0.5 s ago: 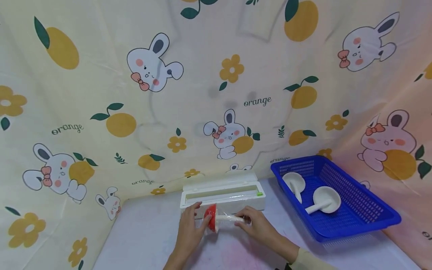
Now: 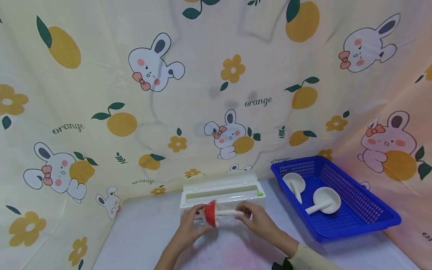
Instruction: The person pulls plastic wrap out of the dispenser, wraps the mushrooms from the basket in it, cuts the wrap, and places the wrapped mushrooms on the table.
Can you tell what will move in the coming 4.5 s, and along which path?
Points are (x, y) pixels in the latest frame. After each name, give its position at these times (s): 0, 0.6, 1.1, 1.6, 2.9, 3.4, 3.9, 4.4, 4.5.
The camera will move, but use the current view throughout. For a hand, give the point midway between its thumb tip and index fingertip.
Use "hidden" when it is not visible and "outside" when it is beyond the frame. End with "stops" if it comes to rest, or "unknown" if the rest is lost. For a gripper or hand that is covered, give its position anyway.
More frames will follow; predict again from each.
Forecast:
red-capped toy mushroom: (217, 214) (216, 200) (213, 191) (213, 188) (218, 226) (219, 223) (221, 224) stops
sheet of clear plastic wrap: (225, 211) (225, 200) (223, 191) (222, 188) (226, 215) (227, 214) (228, 215) stops
left hand: (214, 216) (212, 200) (211, 191) (211, 188) (218, 226) (218, 224) (218, 225) (214, 222) (214, 219)
right hand: (239, 214) (239, 201) (238, 192) (239, 188) (242, 227) (242, 226) (242, 225) (248, 219) (251, 216)

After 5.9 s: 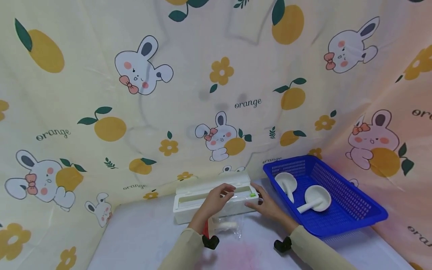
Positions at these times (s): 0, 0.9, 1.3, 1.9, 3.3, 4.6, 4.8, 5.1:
green slide cutter: (253, 194) (253, 194) (253, 196) (253, 195) (242, 197) (217, 201) (213, 202) (203, 204)
left hand: (238, 192) (253, 192) (256, 194) (256, 195) (244, 198) (219, 203) (215, 203) (205, 206)

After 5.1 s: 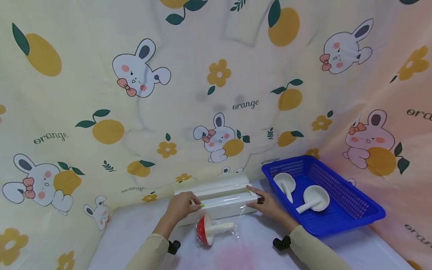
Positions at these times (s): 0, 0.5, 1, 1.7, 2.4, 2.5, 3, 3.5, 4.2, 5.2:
red-capped toy mushroom: (211, 229) (211, 229) (211, 229) (211, 229) (211, 229) (211, 229) (211, 229) (211, 229) (211, 229) (198, 232)
green slide cutter: (202, 205) (191, 207) (184, 209) (179, 209) (176, 210) (176, 210) hidden hidden (176, 209) (176, 209)
sheet of clear plastic wrap: (222, 220) (222, 220) (222, 220) (222, 220) (222, 220) (222, 220) (222, 220) (209, 220) (204, 223) (204, 228)
left hand: (204, 207) (194, 209) (185, 211) (182, 211) (178, 212) (179, 211) (190, 215) (191, 217) (193, 221) (202, 227)
right hand: (251, 194) (252, 194) (251, 194) (251, 194) (251, 194) (251, 194) (251, 195) (250, 201) (246, 208) (237, 217)

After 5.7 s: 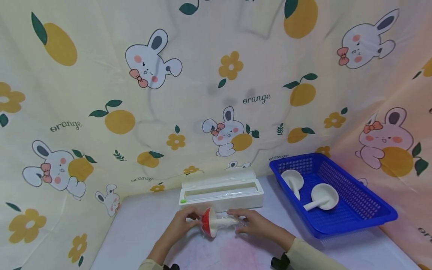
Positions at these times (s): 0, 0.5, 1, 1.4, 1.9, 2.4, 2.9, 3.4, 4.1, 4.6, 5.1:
left hand: (208, 219) (209, 218) (206, 213) (209, 212) (211, 217) (210, 215) (210, 210) (210, 214) (210, 210) (209, 213) (209, 218)

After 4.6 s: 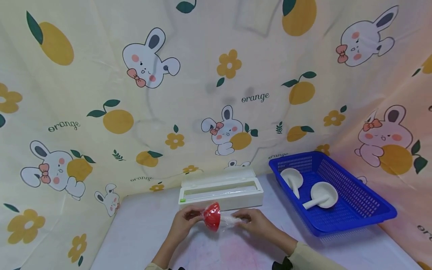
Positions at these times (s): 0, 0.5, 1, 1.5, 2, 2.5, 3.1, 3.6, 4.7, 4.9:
red-capped toy mushroom: (216, 218) (217, 224) (214, 220) (214, 215) (200, 216) (175, 211) (162, 204) (166, 201) (156, 203) (156, 203)
sheet of clear plastic wrap: (221, 220) (221, 226) (218, 223) (216, 221) (203, 224) (178, 219) (164, 211) (166, 207) (155, 211) (155, 211)
left hand: (208, 213) (208, 218) (205, 211) (209, 208) (193, 207) (170, 204) (159, 196) (165, 193) (175, 189) (183, 188)
right hand: (238, 220) (238, 225) (234, 227) (227, 230) (229, 223) (243, 200) (249, 188) (246, 187) stops

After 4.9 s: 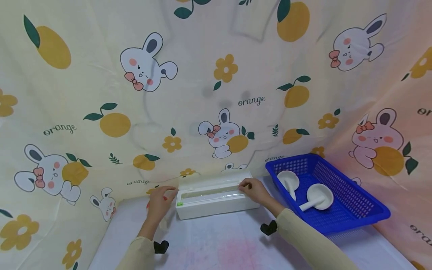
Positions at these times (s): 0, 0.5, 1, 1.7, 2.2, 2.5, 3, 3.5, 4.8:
sheet of clear plastic wrap: (213, 197) (215, 194) (215, 194) (214, 193) (214, 187) (214, 185) (214, 182) (214, 179) (213, 170)
left hand: (180, 191) (195, 192) (195, 196) (194, 195) (193, 187) (192, 183) (191, 176) (189, 169) (186, 151)
right hand: (243, 188) (244, 188) (244, 187) (243, 187) (243, 182) (244, 178) (245, 170) (245, 162) (246, 145)

